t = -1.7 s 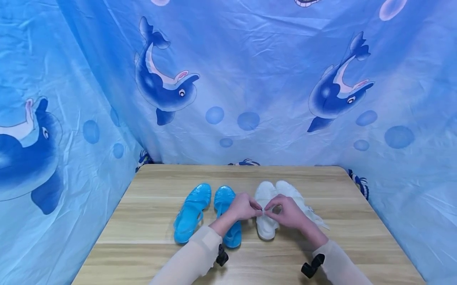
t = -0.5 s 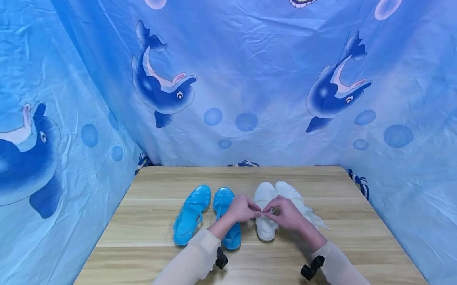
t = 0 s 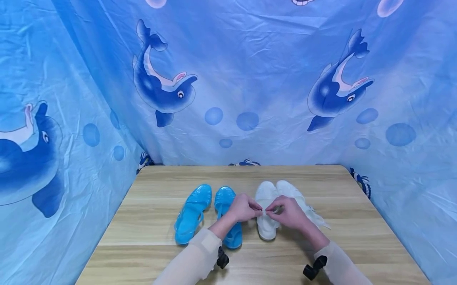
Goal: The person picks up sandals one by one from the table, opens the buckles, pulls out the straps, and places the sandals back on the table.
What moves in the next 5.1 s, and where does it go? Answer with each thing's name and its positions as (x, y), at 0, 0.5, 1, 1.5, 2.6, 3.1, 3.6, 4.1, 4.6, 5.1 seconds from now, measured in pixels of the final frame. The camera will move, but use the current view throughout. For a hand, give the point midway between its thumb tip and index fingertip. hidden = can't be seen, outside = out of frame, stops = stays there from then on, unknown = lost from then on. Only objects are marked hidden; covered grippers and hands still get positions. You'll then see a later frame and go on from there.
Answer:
white strappy sandal: (299, 202) (299, 202) (299, 202) (299, 202) (296, 210) stops
left hand: (260, 213) (259, 213) (258, 202) (284, 204) (306, 217) stops
right hand: (262, 214) (264, 214) (280, 195) (309, 200) (306, 215) (308, 219) (305, 217) stops

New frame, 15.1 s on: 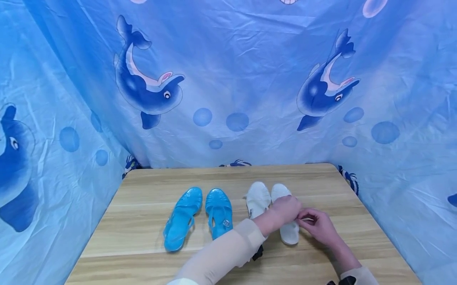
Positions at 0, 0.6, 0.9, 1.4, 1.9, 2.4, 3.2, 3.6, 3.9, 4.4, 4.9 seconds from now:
left hand: (292, 216) (293, 214) (296, 204) (315, 213) (290, 219) stops
right hand: (294, 222) (296, 222) (301, 218) (331, 208) (297, 217) (291, 218) stops

